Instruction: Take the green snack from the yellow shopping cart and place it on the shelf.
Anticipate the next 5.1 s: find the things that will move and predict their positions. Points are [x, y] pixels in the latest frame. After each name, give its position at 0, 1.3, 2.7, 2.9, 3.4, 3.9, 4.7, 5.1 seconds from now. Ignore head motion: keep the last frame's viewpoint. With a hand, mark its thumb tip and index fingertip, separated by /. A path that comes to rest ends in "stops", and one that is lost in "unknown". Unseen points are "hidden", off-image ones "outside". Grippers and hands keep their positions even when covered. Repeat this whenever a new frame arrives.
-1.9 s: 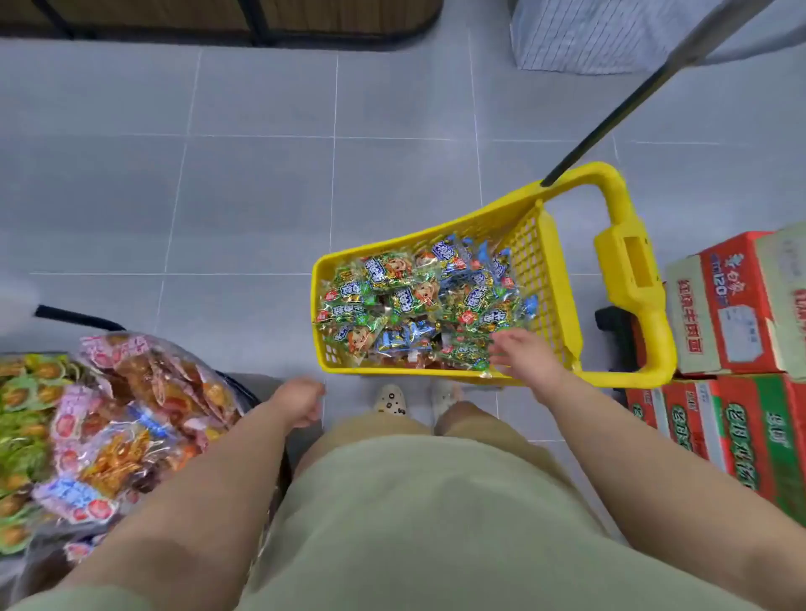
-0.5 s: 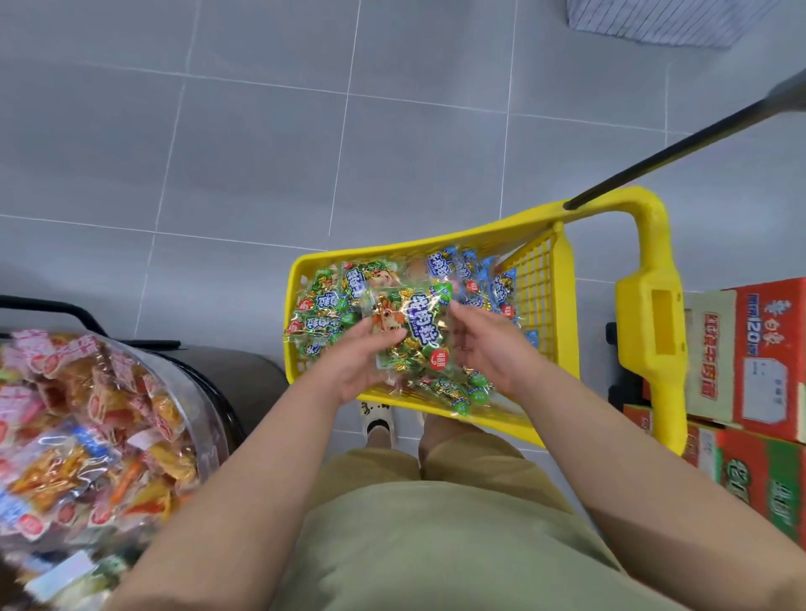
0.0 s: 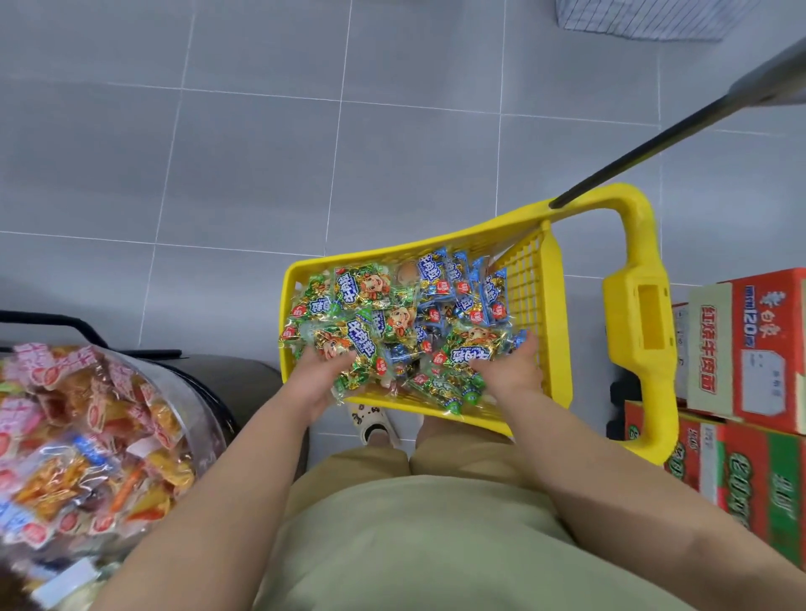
green snack packet: [476, 344] [364, 351] outside outside outside outside outside outside
green snack packet: [447, 382] [453, 369] outside outside outside outside outside outside
left hand: [358, 352]/[329, 337] [365, 341]/[324, 315] outside outside outside outside outside outside
right hand: [469, 360]/[530, 336] [466, 371]/[481, 381] outside outside outside outside outside outside

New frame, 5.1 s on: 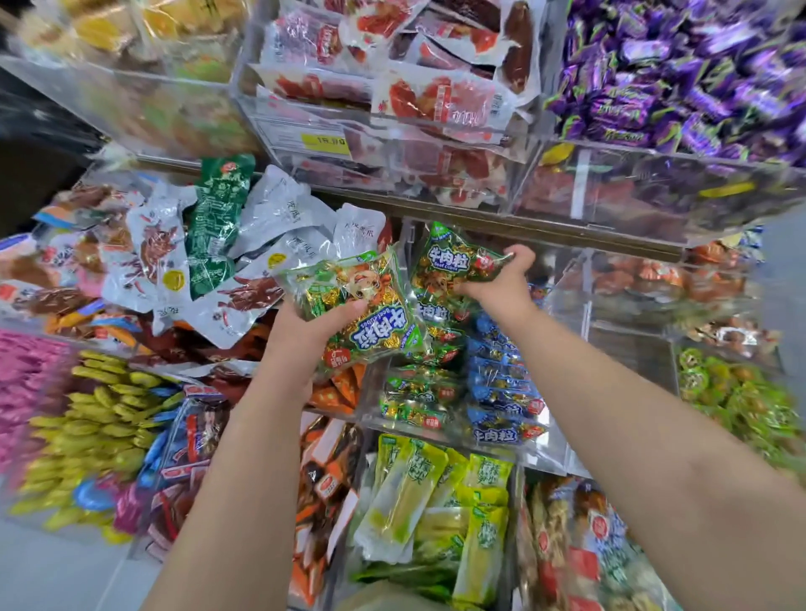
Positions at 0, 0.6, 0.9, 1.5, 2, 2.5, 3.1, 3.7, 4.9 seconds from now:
green snack packet: hidden hidden hidden [365, 318] [336, 299] [346, 306] [402, 316] [469, 299] [442, 292]
green snack packet: [356, 309] [359, 312] [381, 315] [449, 312] [453, 271] [447, 265] [449, 259] stops
green snack packet: [456, 265] [451, 254] [452, 237] stops
left hand: [371, 297]/[323, 279] [376, 301]/[324, 282] [392, 299]/[336, 281] [416, 326]/[378, 295] [338, 289]/[280, 277] [347, 295]/[289, 274] [386, 294]/[375, 287] [386, 286]/[367, 254] [400, 316]/[361, 240]
right hand: [456, 282]/[502, 255] [476, 257]/[493, 257] [457, 269]/[454, 278] [475, 283]/[493, 262] [471, 287]/[492, 258] [464, 274]/[486, 268] [427, 310]/[430, 300] [482, 306]/[498, 277] [426, 307]/[486, 261]

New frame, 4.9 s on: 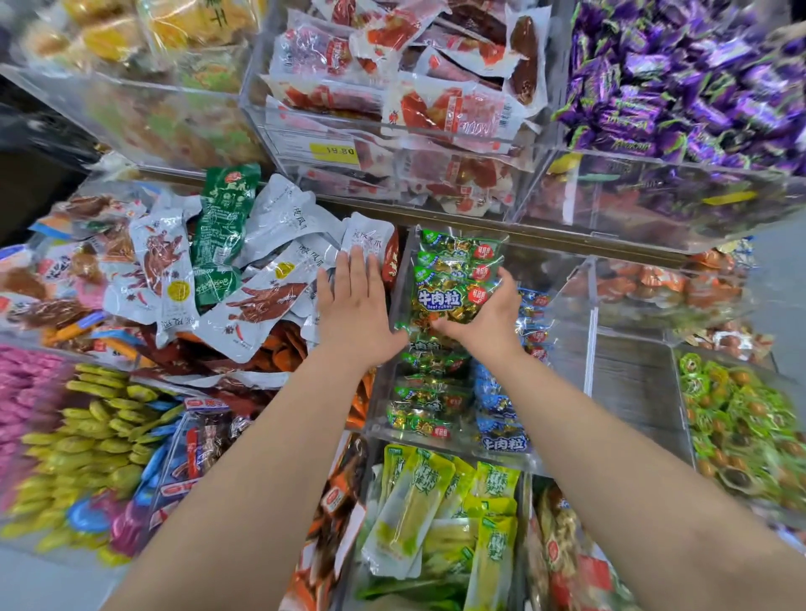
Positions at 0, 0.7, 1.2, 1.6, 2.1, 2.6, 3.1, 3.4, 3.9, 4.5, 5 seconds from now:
left hand: [407, 325]/[367, 249] [404, 332]/[366, 249] [403, 334]/[367, 250] [412, 325]/[399, 287] outside outside outside outside outside outside outside
right hand: [432, 315]/[491, 269] [416, 313]/[491, 254] [412, 309]/[492, 249] [501, 359]/[501, 350] outside outside outside outside outside outside outside

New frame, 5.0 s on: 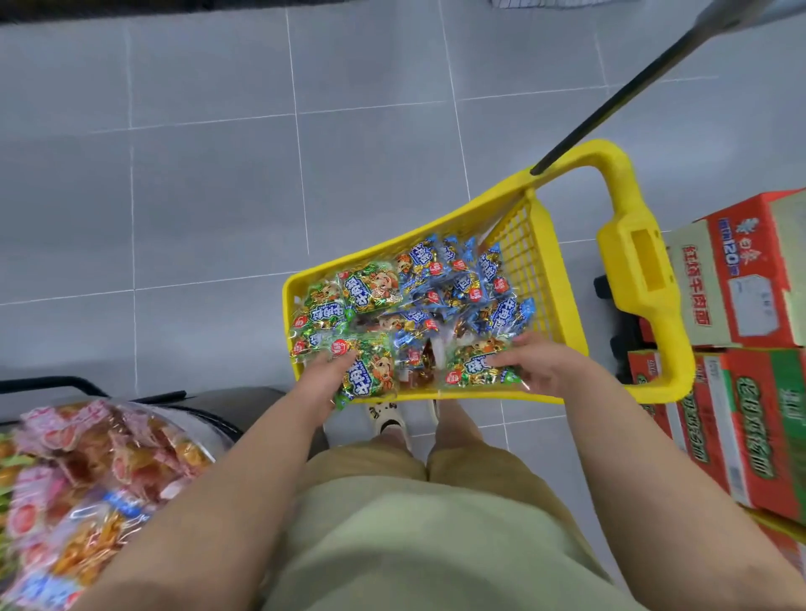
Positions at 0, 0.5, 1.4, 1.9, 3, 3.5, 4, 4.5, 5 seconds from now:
green snack packet: [482, 364] [379, 355] [292, 411] [287, 412] outside outside outside outside outside
green snack packet: [368, 289] [368, 289] [360, 286] [354, 325] outside outside outside outside hidden
left hand: [358, 347]/[337, 347] [359, 335]/[353, 340] [291, 406]/[277, 410] [289, 411]/[287, 407] outside outside outside unknown
right hand: [481, 366]/[495, 354] [385, 362]/[405, 357] [341, 292]/[399, 276] [345, 329]/[382, 302] outside outside outside outside unknown

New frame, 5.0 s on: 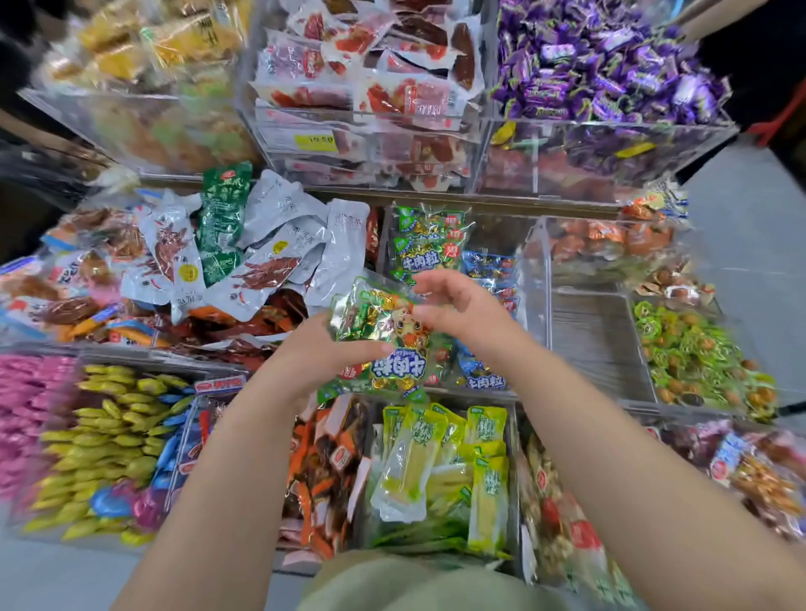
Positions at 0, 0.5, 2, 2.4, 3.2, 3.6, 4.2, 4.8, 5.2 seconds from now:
green snack packet: hidden [375, 332] [325, 298] [339, 304] [387, 326] [428, 306] [410, 306] [411, 326] [411, 326]
green snack packet: [388, 338] [438, 318] [420, 282] [422, 294] stops
left hand: [401, 343]/[369, 310] [405, 321]/[389, 305] [328, 269]/[308, 268] [341, 279]/[327, 278] [394, 314]/[393, 300] [381, 296]/[343, 252] [379, 339]/[351, 264] [378, 310]/[357, 267] [497, 505]/[499, 512]
right hand: [405, 309]/[406, 280] [447, 337]/[464, 324] [408, 293]/[447, 238] [408, 298]/[479, 242] [414, 307]/[420, 251] [445, 305]/[461, 289] [401, 318]/[440, 255] [433, 310]/[456, 278] [560, 515]/[557, 511]

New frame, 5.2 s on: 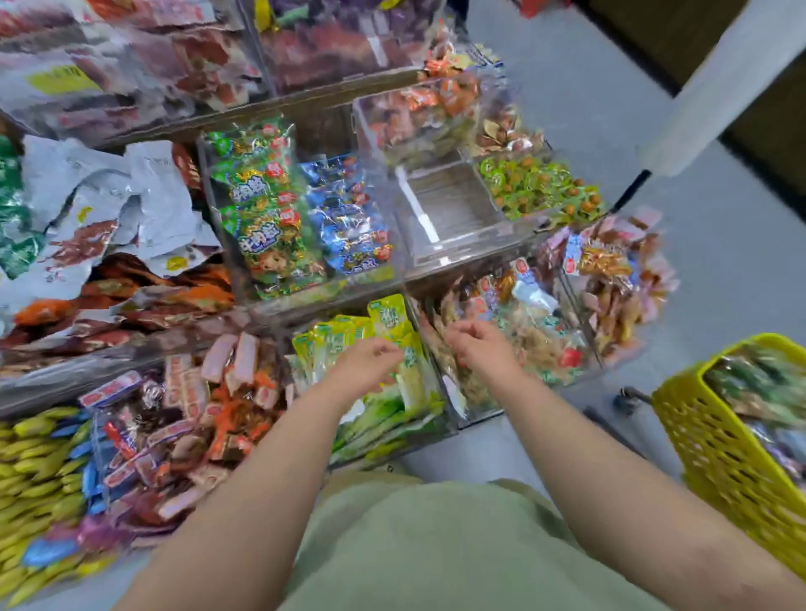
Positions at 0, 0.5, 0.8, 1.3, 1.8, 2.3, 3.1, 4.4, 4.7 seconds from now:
green snack packet: hidden hidden hidden [766, 369] [766, 369] [754, 374] [720, 319] hidden hidden
green snack packet: hidden hidden hidden [761, 379] [761, 379] [761, 379] [771, 377] [700, 340] [708, 337]
green snack packet: hidden hidden hidden [760, 399] [760, 399] [760, 399] [760, 399] [762, 387] outside
left hand: [401, 359]/[403, 362] [519, 483]/[528, 494] [636, 477]/[631, 480] [715, 392]/[708, 398] [781, 351]/[752, 355] [779, 371]/[706, 335] [726, 319]/[702, 315] [708, 338]/[694, 323] [732, 332]/[685, 319]
right hand: [454, 343]/[450, 341] outside outside outside outside outside [781, 382]/[789, 394] [756, 395]/[766, 399] outside

